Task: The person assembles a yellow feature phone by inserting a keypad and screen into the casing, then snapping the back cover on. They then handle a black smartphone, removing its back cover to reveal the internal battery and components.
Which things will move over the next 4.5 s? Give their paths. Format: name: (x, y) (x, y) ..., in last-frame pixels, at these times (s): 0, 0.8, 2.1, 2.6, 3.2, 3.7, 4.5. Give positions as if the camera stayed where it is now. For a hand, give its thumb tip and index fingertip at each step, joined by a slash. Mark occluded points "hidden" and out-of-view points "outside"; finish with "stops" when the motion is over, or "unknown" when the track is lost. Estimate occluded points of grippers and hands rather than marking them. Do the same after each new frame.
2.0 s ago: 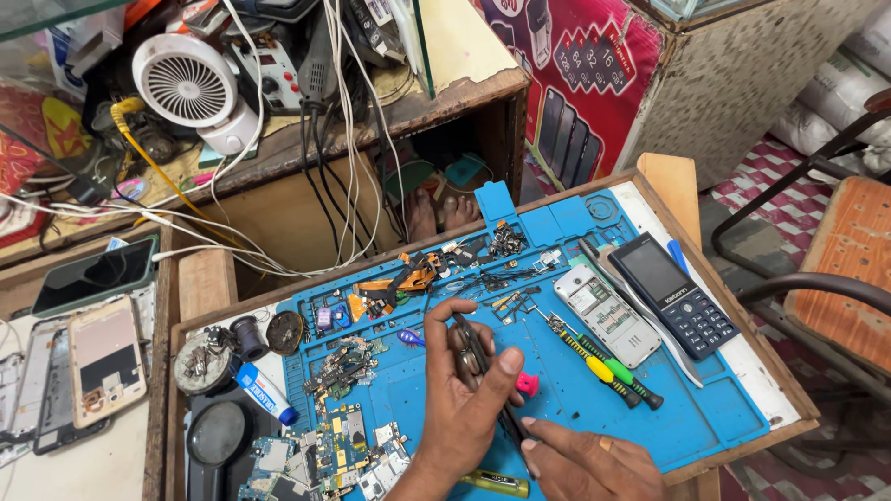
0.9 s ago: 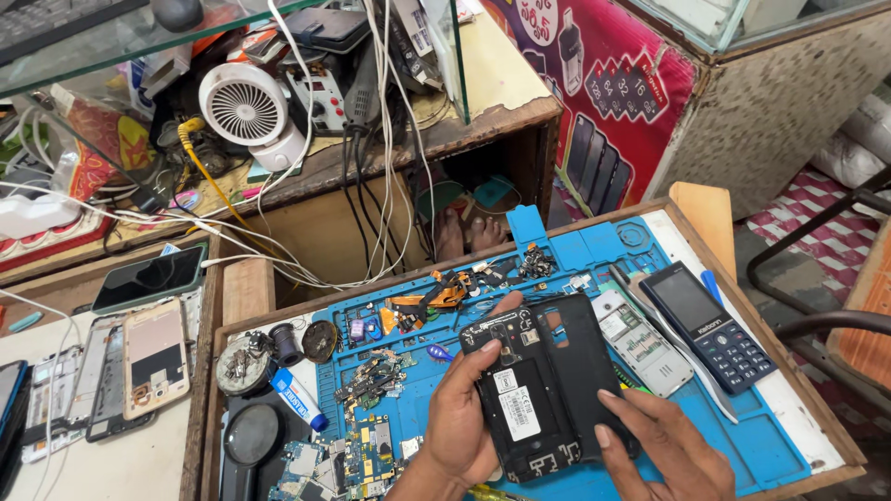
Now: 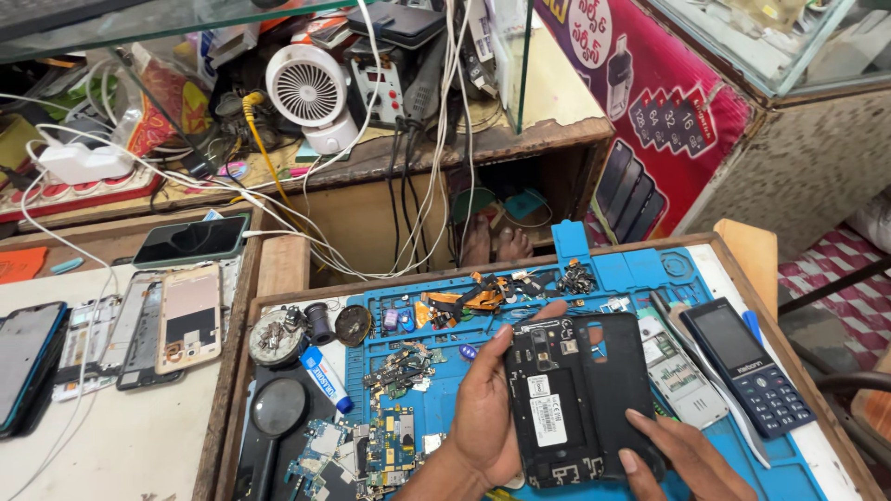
right hand: (628, 450)/(635, 417) (632, 451)/(614, 409) (584, 477)/(613, 416) (583, 493)/(608, 418) (581, 486)/(606, 417) (586, 489)/(610, 418) (584, 493)/(610, 424)

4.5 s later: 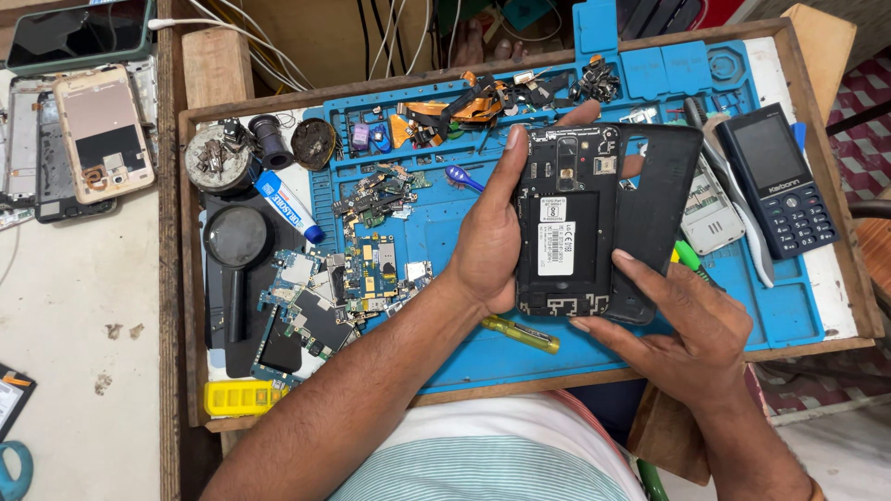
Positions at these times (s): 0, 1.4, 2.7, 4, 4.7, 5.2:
black smartphone body: (568, 221) (491, 176) (461, 172) (417, 146) (437, 151) (460, 172)
black smartphone back cover: (651, 216) (639, 176) stops
pale yellow feature phone: hidden (488, 287) (487, 289) (688, 178) stops
pink and blue toothbrush: (466, 181) (466, 181) hidden (536, 242) (655, 150) (655, 150)
translucent yellow tester screwdriver: (517, 330) (517, 330) (517, 330) (517, 330) (517, 330) (556, 310)
left hand: (512, 131)/(594, 117) (408, 89)/(498, 45) (372, 66)/(480, 37) (307, 78)/(394, 12) (341, 71)/(420, 33) (411, 74)/(463, 68)
right hand: (581, 322)/(625, 253) (576, 291)/(603, 238) (517, 287)/(477, 269) (563, 263)/(580, 242) (616, 233)/(647, 211) (570, 337)/(576, 304)

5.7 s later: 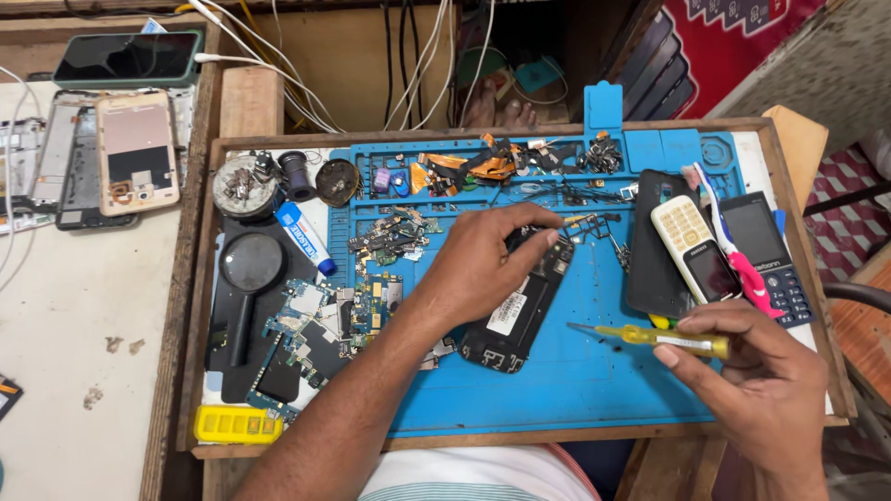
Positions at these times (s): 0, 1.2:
black smartphone body: (518, 302) (499, 309)
translucent yellow tester screwdriver: (654, 337) (571, 333)
left hand: (549, 241)/(553, 226) (499, 289)/(487, 254)

